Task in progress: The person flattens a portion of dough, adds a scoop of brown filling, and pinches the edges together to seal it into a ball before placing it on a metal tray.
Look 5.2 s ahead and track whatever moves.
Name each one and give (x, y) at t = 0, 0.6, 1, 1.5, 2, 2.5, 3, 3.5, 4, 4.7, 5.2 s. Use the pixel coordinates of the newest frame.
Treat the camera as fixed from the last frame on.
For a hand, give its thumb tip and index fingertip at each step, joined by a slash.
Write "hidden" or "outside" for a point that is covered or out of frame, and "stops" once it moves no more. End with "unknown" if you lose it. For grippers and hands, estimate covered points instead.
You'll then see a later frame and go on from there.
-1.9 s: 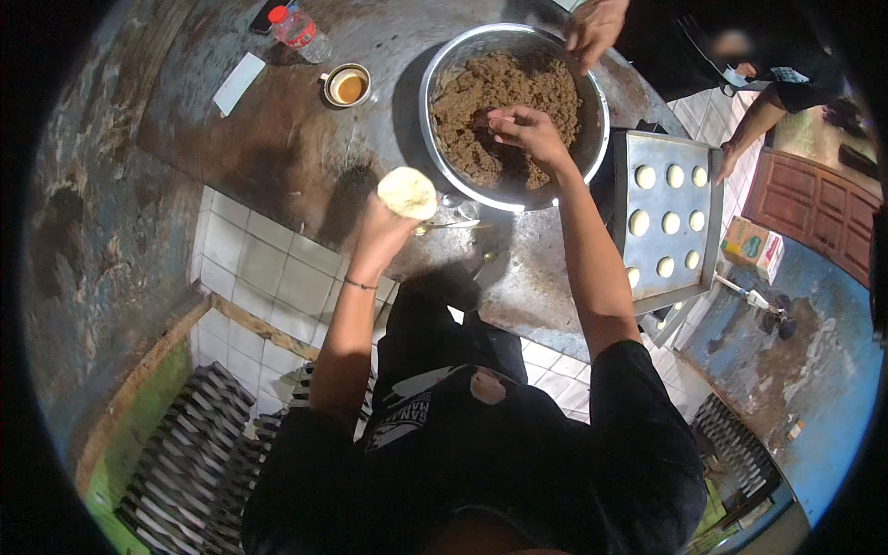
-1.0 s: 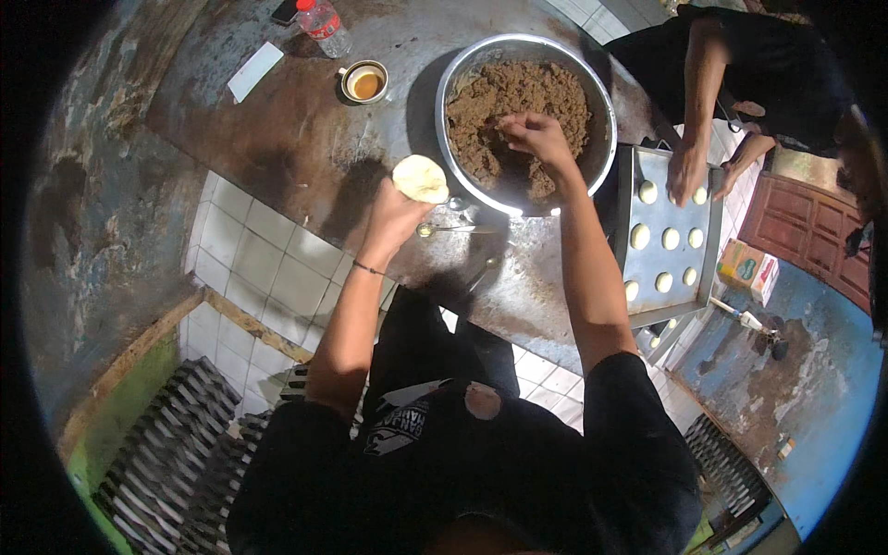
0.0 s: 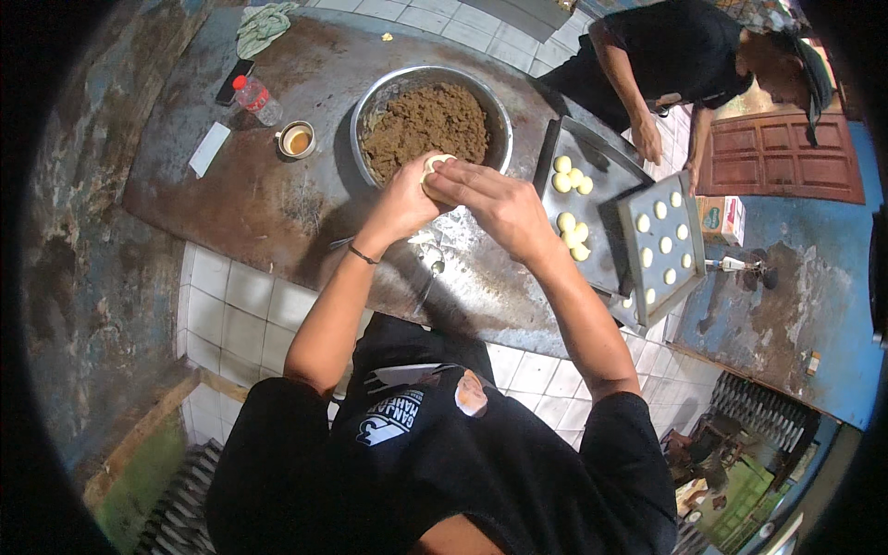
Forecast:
pale yellow dough piece: (437, 171) (484, 192) (517, 223) (641, 238) (678, 291) (639, 235) (617, 220) stops
pale yellow dough piece: (580, 253) (580, 253) (580, 253) (580, 253) (580, 253) (580, 253) (580, 253) (580, 253) (570, 248) (500, 217) (369, 225)
left hand: (457, 198)/(455, 169) (485, 229)/(493, 180) (503, 191)/(513, 186) (647, 248)/(647, 226) (674, 301)/(686, 266) (613, 239)/(623, 202) (558, 267)/(555, 236) (566, 267)/(565, 242) (571, 264)/(567, 244) (467, 180)/(472, 182) (386, 228)/(384, 215)
right hand: (465, 203)/(435, 177) (485, 208)/(493, 180) (492, 244)/(502, 171) (600, 241)/(606, 210) (660, 291)/(655, 274) (631, 236)/(634, 230) (621, 210)/(612, 204) (648, 216)/(652, 208) (570, 257)/(572, 252) (501, 198)/(497, 200) (431, 177)/(421, 160)

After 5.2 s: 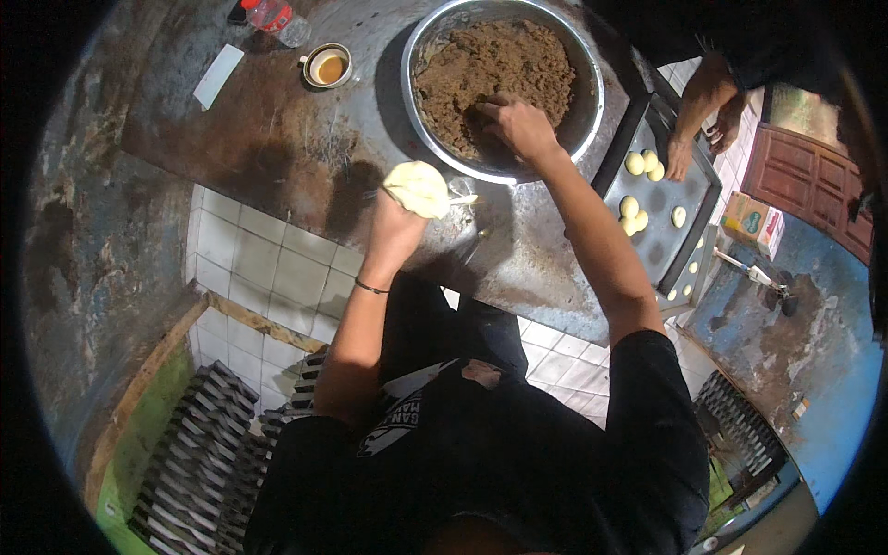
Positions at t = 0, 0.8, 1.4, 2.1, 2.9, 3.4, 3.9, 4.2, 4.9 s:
pale yellow dough piece: (416, 189) (474, 143) (570, 193) (698, 257) (691, 282) (650, 253) (656, 255) stops
pale yellow dough piece: (640, 219) (640, 219) (640, 219) (640, 219) (640, 219) (640, 219) (640, 219) (634, 217) (670, 248)
left hand: (439, 196)/(437, 179) (495, 165)/(488, 134) (578, 216)/(576, 194) (717, 273)/(716, 256) (683, 290)/(703, 262) (601, 249)/(607, 220) (629, 228)/(629, 220) (622, 246)/(625, 239) (679, 222)/(664, 234)
right hand: (493, 126)/(483, 103) (512, 173)/(496, 150) (589, 201)/(580, 171) (681, 271)/(681, 236) (686, 286)/(688, 273) (640, 254)/(654, 230) (672, 217)/(688, 201) (631, 229)/(633, 211) (667, 245)/(669, 239)

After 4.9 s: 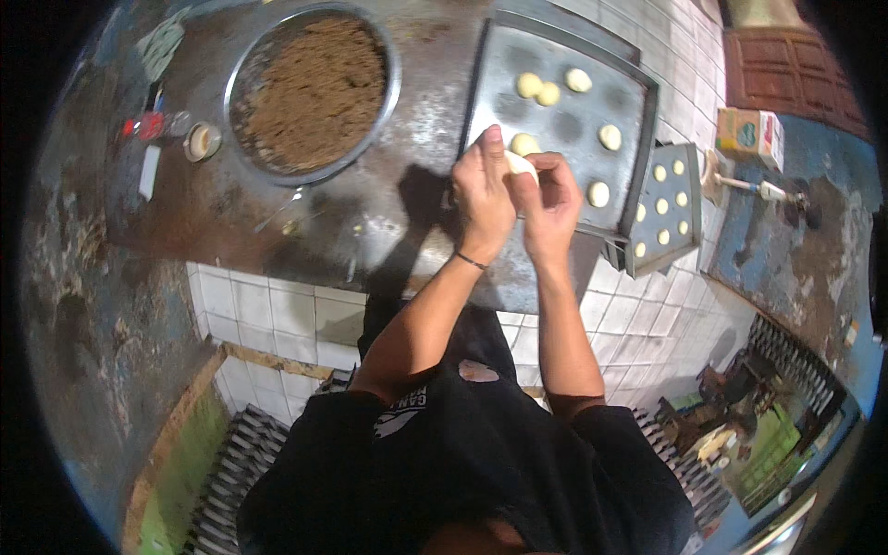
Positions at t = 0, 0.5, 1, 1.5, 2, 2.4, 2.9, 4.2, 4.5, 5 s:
pale yellow dough piece: (518, 169) (337, 211) (242, 211) (249, 174) (268, 220) (350, 216) (523, 205) (556, 176) stops
left hand: (494, 129)/(510, 156) (353, 227)/(331, 186) (262, 213)/(261, 205) (272, 188)/(263, 158) (308, 249)/(308, 201) (353, 217)/(375, 196) (552, 194)/(543, 169) (505, 192)/(495, 160) (504, 197)/(507, 165) (513, 155)/(522, 137)
right hand: (508, 167)/(517, 159) (301, 128)/(328, 114) (381, 82)/(389, 71) (250, 183)/(226, 168) (279, 245)/(273, 193) (332, 290)/(315, 201) (540, 233)/(521, 188) (546, 188)/(554, 154) (536, 183)/(549, 146) (528, 178)/(527, 173)

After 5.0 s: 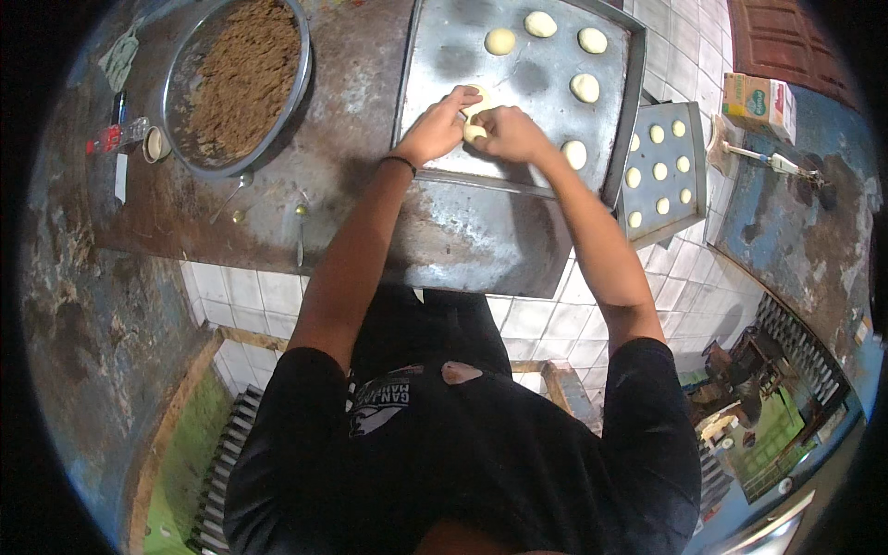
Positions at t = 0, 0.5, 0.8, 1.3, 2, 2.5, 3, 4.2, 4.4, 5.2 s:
pale yellow dough piece: (475, 132) (342, 150) (211, 222) (197, 199) (184, 159) (192, 166) (179, 181) (435, 180) (458, 176) (436, 133)
left hand: (464, 115)/(475, 94) (286, 106)/(338, 141) (183, 182)/(196, 169) (204, 208)/(204, 193) (201, 168)/(188, 133) (197, 188)/(196, 160) (169, 222)/(180, 166) (501, 203)/(461, 115) (466, 184)/(451, 121) (362, 222)/(327, 195)
right hand: (485, 140)/(485, 134) (324, 152)/(346, 144) (182, 197)/(195, 200) (306, 60)/(321, 37) (176, 175)/(170, 160) (196, 127)/(198, 103) (165, 196)/(179, 160) (504, 277)/(484, 229) (465, 222)/(470, 163) (425, 150)/(416, 110)

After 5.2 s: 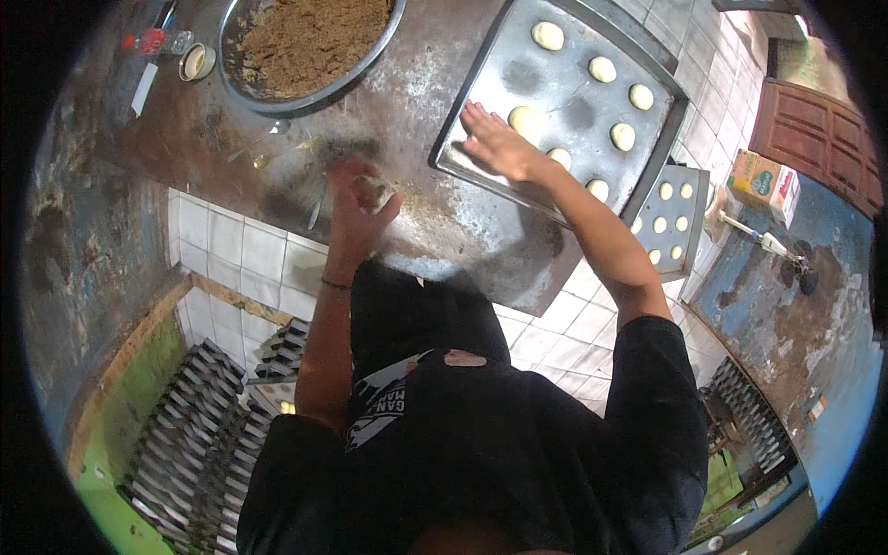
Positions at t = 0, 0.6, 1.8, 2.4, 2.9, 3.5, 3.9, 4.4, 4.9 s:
pale yellow dough piece: (479, 136) hidden hidden hidden (495, 125) stops
pale yellow dough piece: (526, 122) (475, 145) (228, 125) (279, 111) (382, 124) (606, 156) (602, 142) (580, 115) (581, 111)
left hand: (396, 201)/(369, 165) (448, 112)/(466, 124) (232, 135)/(235, 121) (277, 144)/(283, 98) (370, 141)/(402, 114) (666, 182)/(670, 158) (626, 165)/(647, 110) (532, 121)/(523, 61) (433, 443)/(443, 423)
right hand: (466, 149)/(468, 109) (471, 153)/(478, 143) (344, 51)/(344, 46) (219, 169)/(218, 99) (342, 197)/(346, 76) (623, 193)/(609, 142) (626, 215)/(623, 181) (574, 121)/(589, 103) (644, 102)/(626, 82)

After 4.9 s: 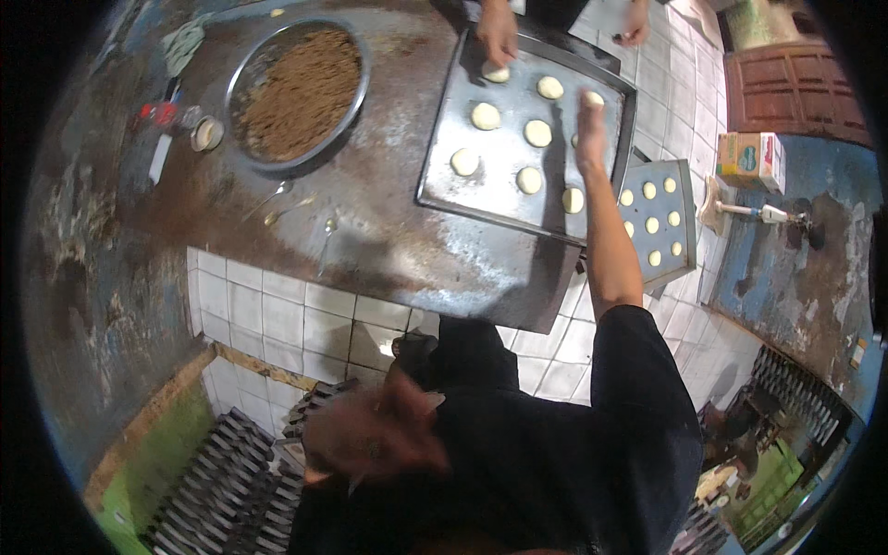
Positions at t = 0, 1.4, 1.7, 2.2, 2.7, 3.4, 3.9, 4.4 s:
stack of metal trays with dough balls: hidden (416, 283) (416, 283) (418, 278) (413, 265) (487, 150) (548, 155) (563, 171)
left hand: (423, 439)/(425, 410) (524, 339)/(525, 339) (506, 277)/(504, 275) (502, 274)/(501, 272) (521, 276)/(520, 275) (448, 306)/(444, 302) (383, 220)/(381, 216) (361, 130)/(359, 127)
right hand: (589, 107)/(571, 95) (378, 179)/(381, 180) (365, 176)/(375, 179) (376, 164)/(385, 164) (399, 141)/(407, 142) (539, 111)/(534, 116) (626, 229)/(617, 232) (584, 234)/(573, 233)

